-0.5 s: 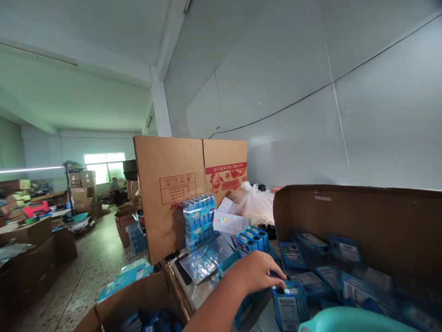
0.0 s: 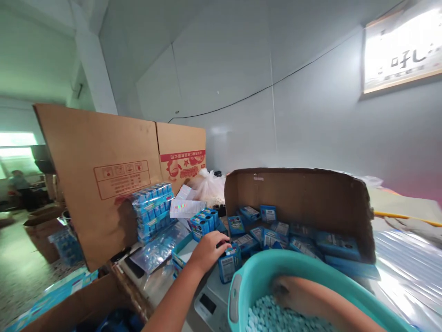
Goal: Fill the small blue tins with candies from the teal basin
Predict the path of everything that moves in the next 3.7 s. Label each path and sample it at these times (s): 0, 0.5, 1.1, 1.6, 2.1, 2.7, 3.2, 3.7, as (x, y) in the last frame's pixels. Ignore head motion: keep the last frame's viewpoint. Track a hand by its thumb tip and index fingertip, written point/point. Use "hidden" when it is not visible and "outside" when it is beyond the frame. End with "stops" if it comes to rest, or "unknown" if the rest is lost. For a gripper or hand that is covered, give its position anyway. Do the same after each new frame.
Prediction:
left hand: (229, 245)/(230, 243) (229, 254)/(233, 258) (218, 256)/(223, 253) (195, 273)/(200, 261) (197, 292)/(198, 288) (190, 308)/(191, 296) (192, 307)/(193, 298) (191, 312)/(194, 302)
right hand: (280, 305)/(275, 305) (277, 307)/(275, 298) outside/(273, 312) (275, 315)/(283, 317) (287, 322)/(291, 318) (266, 275)/(267, 281) (225, 253)/(222, 257) (274, 306)/(269, 293)

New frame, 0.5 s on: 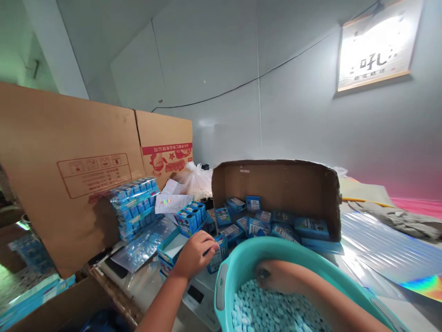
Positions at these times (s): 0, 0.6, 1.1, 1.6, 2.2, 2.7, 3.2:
left hand: (216, 245)/(220, 249) (206, 248)/(211, 244) (182, 267)/(187, 255) (185, 285)/(186, 281) (178, 301)/(179, 290) (179, 300)/(181, 291) (179, 305)/(181, 295)
right hand: (260, 288)/(258, 280) (272, 320)/(257, 293) (258, 295)/(265, 295) (269, 299)/(272, 296) (251, 261)/(252, 267) (212, 245)/(209, 249) (258, 289)/(254, 277)

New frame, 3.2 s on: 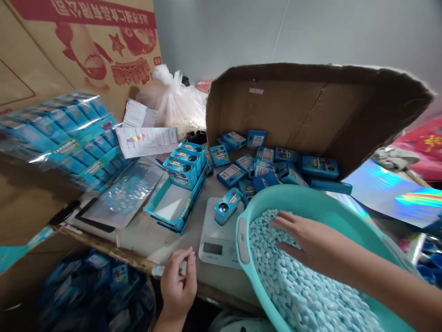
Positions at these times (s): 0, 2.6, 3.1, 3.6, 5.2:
small blue tin: (227, 206) (178, 189) (170, 180) stops
small blue tin: (264, 169) (264, 169) (264, 169) (267, 166) (286, 206)
left hand: (190, 257)/(191, 250) (183, 191)/(170, 172) (250, 186)/(247, 171) (271, 171)/(265, 162) (292, 216)/(290, 201)

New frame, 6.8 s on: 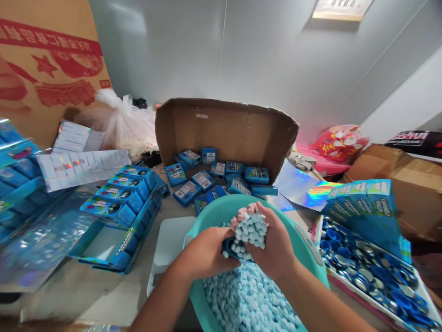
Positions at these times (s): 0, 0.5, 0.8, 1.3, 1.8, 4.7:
left hand: (238, 267)/(249, 247) (240, 267)/(250, 246) (241, 267)/(251, 244) (242, 263)/(250, 238) (243, 264)/(251, 240) unknown

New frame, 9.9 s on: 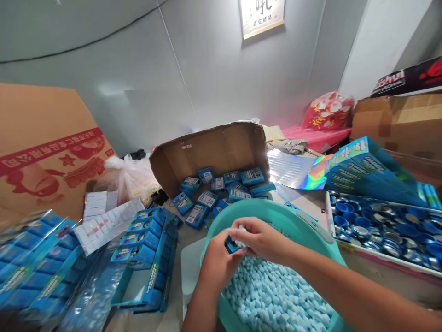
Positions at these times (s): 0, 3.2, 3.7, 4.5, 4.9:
small blue tin: (233, 243) hidden hidden (175, 242) (191, 252)

